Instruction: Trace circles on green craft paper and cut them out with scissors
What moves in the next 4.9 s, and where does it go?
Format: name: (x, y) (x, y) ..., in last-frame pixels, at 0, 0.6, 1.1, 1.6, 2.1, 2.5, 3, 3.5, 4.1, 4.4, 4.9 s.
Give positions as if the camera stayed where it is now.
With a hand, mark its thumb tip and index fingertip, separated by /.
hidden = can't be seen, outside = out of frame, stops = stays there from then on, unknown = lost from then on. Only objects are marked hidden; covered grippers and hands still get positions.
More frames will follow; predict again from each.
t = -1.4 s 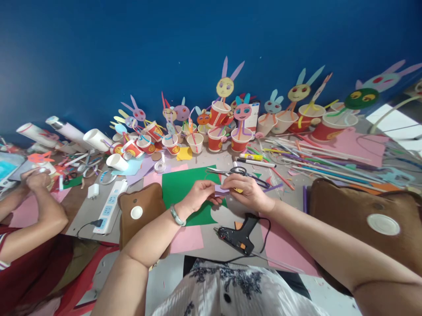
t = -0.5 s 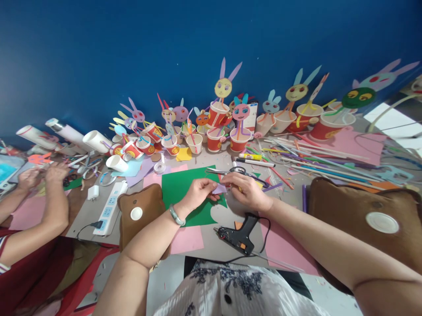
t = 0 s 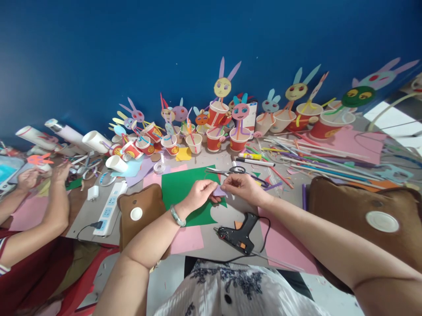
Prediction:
left hand: (220, 182)/(219, 192) (225, 190)/(220, 194) (223, 185)/(219, 191) (221, 190)/(218, 195) (213, 188)/(214, 192) (222, 187)/(219, 192) (220, 188)/(219, 194) (220, 182)/(217, 190) (222, 185)/(220, 194) (221, 185)/(219, 194) (222, 189)/(220, 195)

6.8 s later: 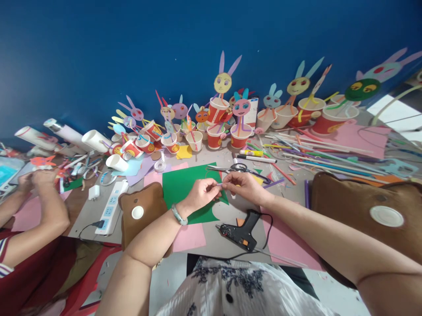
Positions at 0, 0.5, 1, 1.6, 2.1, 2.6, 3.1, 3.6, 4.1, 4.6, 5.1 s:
left hand: (223, 188)/(219, 193) (224, 186)/(221, 193) (221, 184)/(219, 192) (220, 184)/(217, 193) (218, 179)/(216, 187) (215, 173)/(214, 184) (221, 180)/(217, 185) (226, 187)/(219, 191) (221, 179)/(216, 184) (223, 182)/(217, 186) (214, 173)/(215, 179)
right hand: (220, 185)/(225, 187) (220, 187)/(224, 189) (221, 183)/(224, 188) (221, 182)/(227, 187) (226, 172)/(228, 184) (221, 184)/(227, 188) (220, 186)/(226, 191) (221, 182)/(225, 186) (224, 178)/(229, 182) (222, 182)/(229, 185) (220, 185)/(228, 189)

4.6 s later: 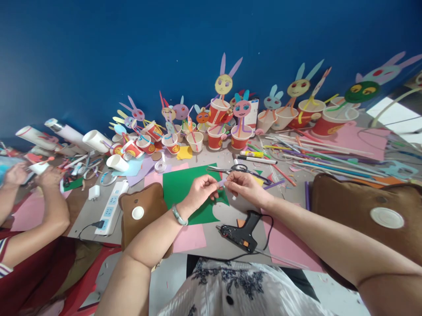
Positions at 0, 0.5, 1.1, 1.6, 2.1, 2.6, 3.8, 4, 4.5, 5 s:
left hand: (224, 183)/(217, 187) (215, 174)/(216, 180) (222, 181)/(217, 186) (222, 183)/(219, 182) (220, 183)/(220, 186) (224, 185)/(219, 185) (219, 179)/(215, 183) (215, 176)/(211, 180) (226, 185)/(220, 189) (222, 181)/(217, 185)

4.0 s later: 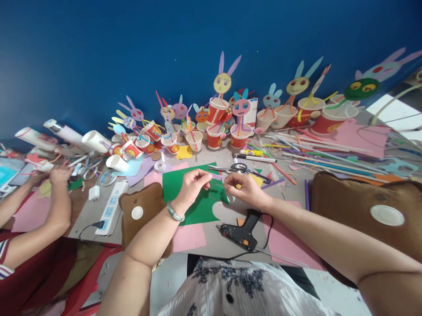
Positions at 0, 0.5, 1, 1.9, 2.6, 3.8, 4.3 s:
small purple paper piece: (217, 177) (222, 185) (221, 182) (220, 181) stops
left hand: (214, 175)/(210, 179) (225, 184)/(220, 188) (221, 181)/(216, 184) (224, 183)/(217, 185) (220, 183)/(215, 185) stops
right hand: (226, 187)/(227, 188) (222, 186)/(226, 191) (223, 185)/(226, 189) (221, 183)/(226, 187) (220, 184)/(227, 188) (237, 169)/(236, 169) (239, 169)/(238, 170)

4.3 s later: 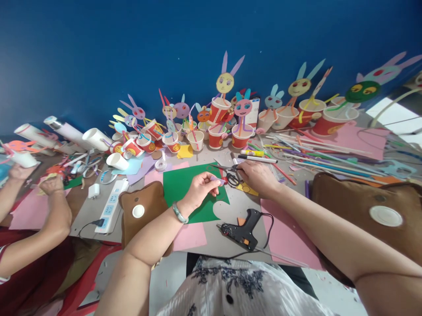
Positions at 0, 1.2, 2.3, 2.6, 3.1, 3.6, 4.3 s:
small purple paper piece: (219, 182) (206, 174) (207, 175) (207, 175) (206, 176) (206, 175) (215, 178)
large black-handled scissors: (230, 170) (230, 178) (227, 180) (227, 180) (227, 179) (227, 179) (232, 172)
left hand: (221, 181)/(216, 182) (215, 175)/(206, 177) (215, 178)/(207, 178) (215, 178)/(208, 178) (215, 178)/(208, 178) (215, 178)/(209, 178) (219, 177)/(216, 181)
right hand: (240, 169)/(239, 170) (229, 187)/(233, 179) (230, 190)/(238, 186) (230, 190)/(237, 186) (230, 190)/(239, 185) (229, 186)/(239, 185) (227, 181)/(235, 179)

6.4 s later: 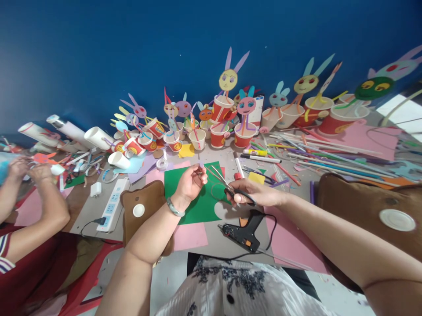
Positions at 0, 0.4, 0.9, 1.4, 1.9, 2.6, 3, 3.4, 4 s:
small purple paper piece: (201, 169) (203, 168) (203, 165) (203, 165) (206, 167) (212, 171) stops
left hand: (200, 165)/(199, 169) (201, 165)/(201, 169) (201, 165)/(200, 170) (201, 164)/(201, 170) (205, 166)/(205, 172) (212, 170)/(212, 179) stops
right hand: (233, 200)/(231, 203) (234, 199)/(231, 202) (233, 198)/(231, 201) (233, 198)/(233, 202) (234, 196)/(234, 202) (240, 189)/(233, 201) (240, 186)/(234, 200) (238, 184)/(236, 199) (234, 186)/(237, 199)

